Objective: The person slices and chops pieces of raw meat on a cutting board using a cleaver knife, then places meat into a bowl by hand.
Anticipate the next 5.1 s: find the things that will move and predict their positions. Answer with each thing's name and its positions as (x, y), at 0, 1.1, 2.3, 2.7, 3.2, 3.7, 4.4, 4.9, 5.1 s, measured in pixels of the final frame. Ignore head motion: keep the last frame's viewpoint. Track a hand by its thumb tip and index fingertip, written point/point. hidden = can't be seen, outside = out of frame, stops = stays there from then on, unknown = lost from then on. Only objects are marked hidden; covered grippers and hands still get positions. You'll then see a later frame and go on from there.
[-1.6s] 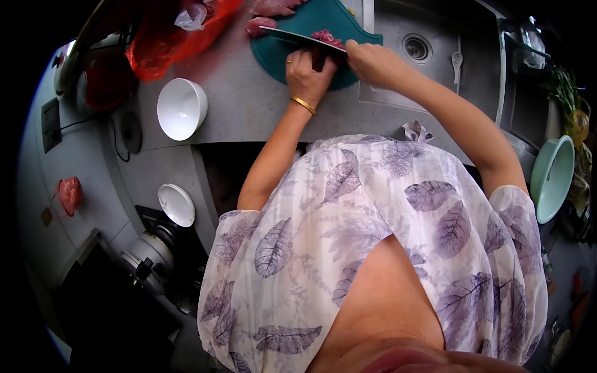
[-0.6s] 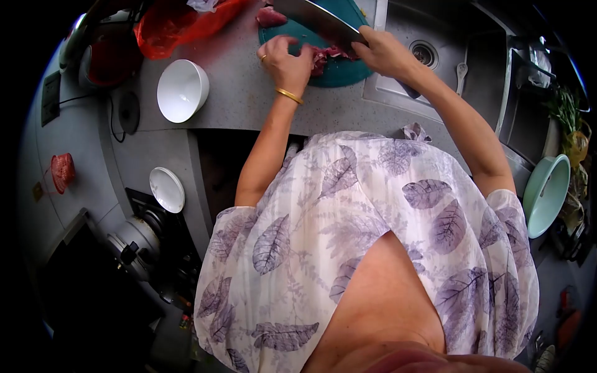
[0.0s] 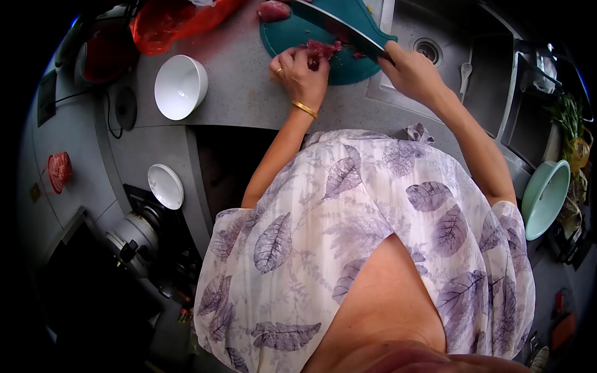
steel cleaver knife: (336, 27) (310, 35) (332, 56) (286, 42) (294, 42) (317, 16) (337, 47) (302, 35) (304, 25)
bunch of small red meat pieces: (320, 52) (333, 51) (336, 45) (336, 39) (332, 38) (350, 56) (344, 44) (340, 38) (338, 61)
left hand: (324, 58)/(313, 56) (335, 62)/(331, 52) (325, 61)/(319, 59) (325, 60)/(321, 61) (328, 65)/(325, 63) (330, 44)/(327, 40) (333, 59)/(330, 55) (336, 63)/(333, 59) (342, 64)/(336, 58)
right hand: (381, 60)/(390, 56) (358, 55)/(363, 50) (377, 82)/(388, 76) (334, 61)/(338, 53) (342, 62)/(347, 55) (353, 37)/(363, 35) (384, 77)/(393, 72) (346, 60)/(352, 54) (341, 48)/(346, 41)

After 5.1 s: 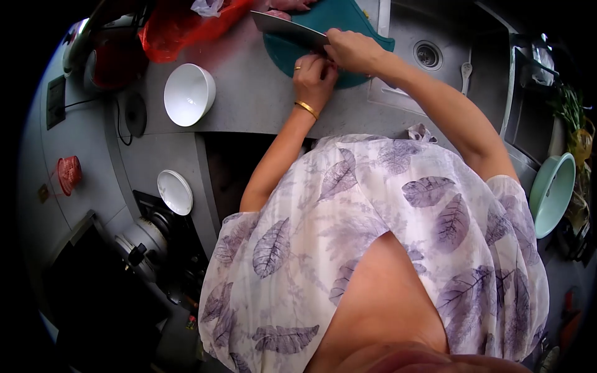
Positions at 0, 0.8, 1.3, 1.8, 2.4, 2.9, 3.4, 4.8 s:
steel cleaver knife: (292, 31) (314, 54) (301, 34) (311, 59) (297, 40) (294, 62) (307, 30) (274, 55)
bunch of small red meat pieces: (329, 63) (334, 47) (327, 56) (332, 46) (325, 39) (330, 46) (330, 44) (326, 41)
left hand: (334, 66)/(327, 60) (315, 67)/(312, 63) (315, 64)/(306, 62) (321, 68)/(315, 65) (315, 72)/(308, 66) (319, 74)/(317, 71) (300, 47)/(297, 41) (316, 73)/(314, 67)
right hand: (330, 49)/(335, 43) (360, 74)/(366, 71) (341, 51)/(350, 44) (360, 74)/(368, 68) (340, 52)/(348, 45) (343, 75)/(345, 67) (348, 49)/(358, 44) (323, 67)/(325, 60)

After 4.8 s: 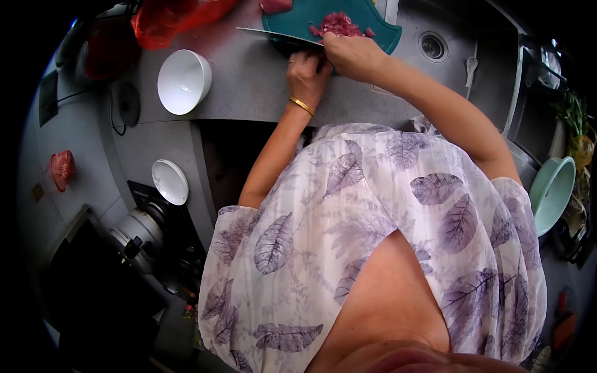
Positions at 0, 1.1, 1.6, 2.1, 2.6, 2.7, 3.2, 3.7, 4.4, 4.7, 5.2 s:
steel cleaver knife: (283, 38) (303, 30) (323, 39) (326, 33) outside outside outside outside (348, 23) (353, 66) (344, 52)
bunch of small red meat pieces: (338, 27) (344, 21) (359, 29) (360, 28) (345, 27) (346, 28) (334, 28) (343, 44) (339, 32) stops
left hand: (325, 59)/(324, 53) (326, 50)/(323, 48) (339, 55)/(340, 55) (347, 61)/(345, 58) (322, 18)/(319, 13) (336, 19)/(335, 15) (374, 66)/(377, 62) (351, 34)/(349, 28) (311, 28)/(316, 22) (297, 21)/(300, 16) (309, 21)/(320, 15)
right hand: (334, 54)/(336, 46) (349, 44)/(355, 39) (365, 60)/(376, 58) (369, 47)/(373, 40) (367, 10)/(375, 8) (373, 11)/(381, 13) (383, 13)/(389, 13) (398, 13)/(409, 13) (400, 49)/(408, 47) (409, 65)/(413, 61) (407, 49)/(405, 47)

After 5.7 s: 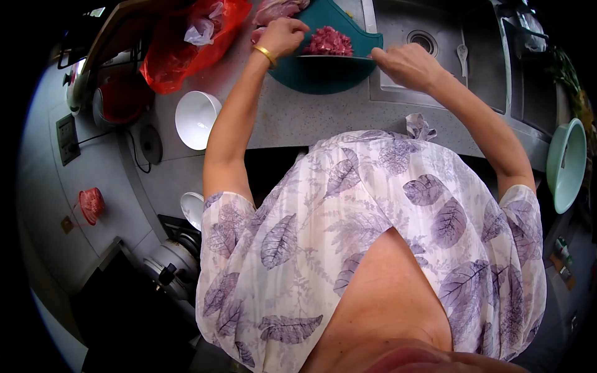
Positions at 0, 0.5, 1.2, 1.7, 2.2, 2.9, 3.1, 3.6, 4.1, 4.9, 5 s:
steel cleaver knife: (336, 63) (329, 47) (330, 43) (332, 41) (320, 53) (317, 65) (315, 64) (332, 63) (296, 67) (285, 66) (290, 63)
bunch of small red meat pieces: (328, 43) (343, 48) stops
pink chunk of raw meat: (257, 35) (268, 35) (299, 61) (300, 59) (304, 65) (301, 61) (314, 64) (315, 66) (312, 67) (305, 64) (309, 61)
left hand: (300, 31)/(305, 28) (265, 42)/(260, 27) (286, 77)/(294, 74) (311, 65)/(307, 58) (306, 78)/(307, 73) (321, 67)/(313, 60) (333, 69)/(325, 63) (328, 75)/(324, 71) (327, 78)/(324, 73) stops
right hand: (389, 62)/(387, 57) (371, 66)/(378, 62) (370, 64)/(378, 60) (372, 63)/(381, 60) (372, 75)/(378, 70) (375, 81)/(371, 73) (370, 77)/(367, 71) (389, 81)/(388, 76) (345, 78)/(345, 72) (337, 76)/(336, 70) (344, 74)/(345, 68)

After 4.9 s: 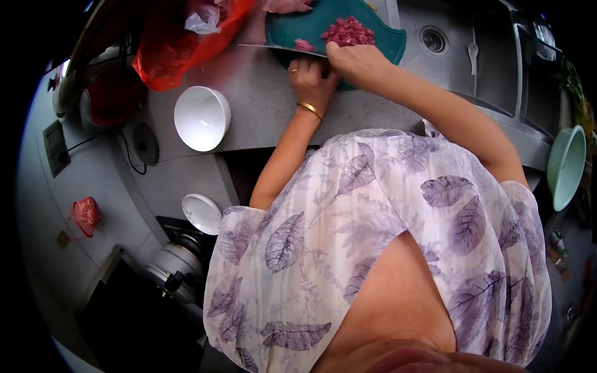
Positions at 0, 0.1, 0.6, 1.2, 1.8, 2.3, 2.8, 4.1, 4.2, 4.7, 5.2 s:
steel cleaver knife: (285, 51) (290, 48) (325, 59) (334, 49) (289, 52) (332, 46) (332, 58) (346, 43) (338, 44) (336, 67) (285, 43)
pink chunk of raw meat: (308, 49) (311, 46) (323, 56) (320, 62) (316, 54) (322, 61) (331, 63) (321, 61) (321, 61) (324, 60) (321, 52)
left hand: (333, 65)/(327, 64) (331, 65)/(327, 61) (329, 67)/(327, 59) (327, 71)/(327, 62) (326, 70)/(322, 63) (325, 65)/(324, 59) (332, 67)/(328, 63) (301, 60)/(297, 52) (318, 67)/(314, 59) (329, 70)/(326, 65) (334, 68)/(328, 64)
right hand: (342, 62)/(342, 55) (350, 60)/(352, 54) (384, 78)/(387, 71) (387, 68)/(392, 63) (345, 64)/(346, 57) (382, 62)/(390, 57) (392, 78)/(394, 72) (390, 69)/(397, 65) (387, 72)/(396, 68) (400, 83)/(401, 79) (335, 59)/(341, 50)

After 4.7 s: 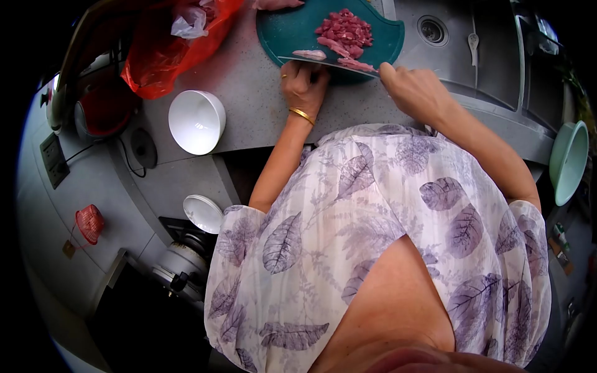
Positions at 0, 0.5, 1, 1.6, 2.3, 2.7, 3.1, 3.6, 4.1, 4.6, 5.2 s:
steel cleaver knife: (329, 66) (274, 42) (324, 67) (268, 51) (318, 69) (273, 57) (314, 47) (318, 62) (292, 61) (307, 47) (303, 63)
pink chunk of raw meat: (315, 58) (312, 49) (323, 59) (302, 50) (330, 61) (306, 57) (343, 58) (339, 59) (333, 56) (342, 49) (342, 49)
small pale meat scrap: hidden hidden hidden hidden hidden hidden hidden hidden hidden (281, 62) outside
left hand: (322, 68)/(318, 63) (326, 65)/(320, 62) (320, 68)/(318, 63) (322, 66)/(320, 63) (317, 70)/(319, 64) (318, 73)/(320, 69) (321, 65)/(318, 62) (327, 71)/(328, 68) (324, 72)/(328, 69) (268, 60)/(277, 59) outside
right hand: (395, 80)/(396, 77) (327, 57)/(333, 47) (392, 81)/(395, 77) (325, 63)/(326, 54) (380, 82)/(385, 77) (325, 66)/(327, 59) (367, 63)/(377, 55) (376, 80)/(385, 73) (347, 74)/(346, 62) (359, 56)/(363, 49) (359, 77)/(359, 69)

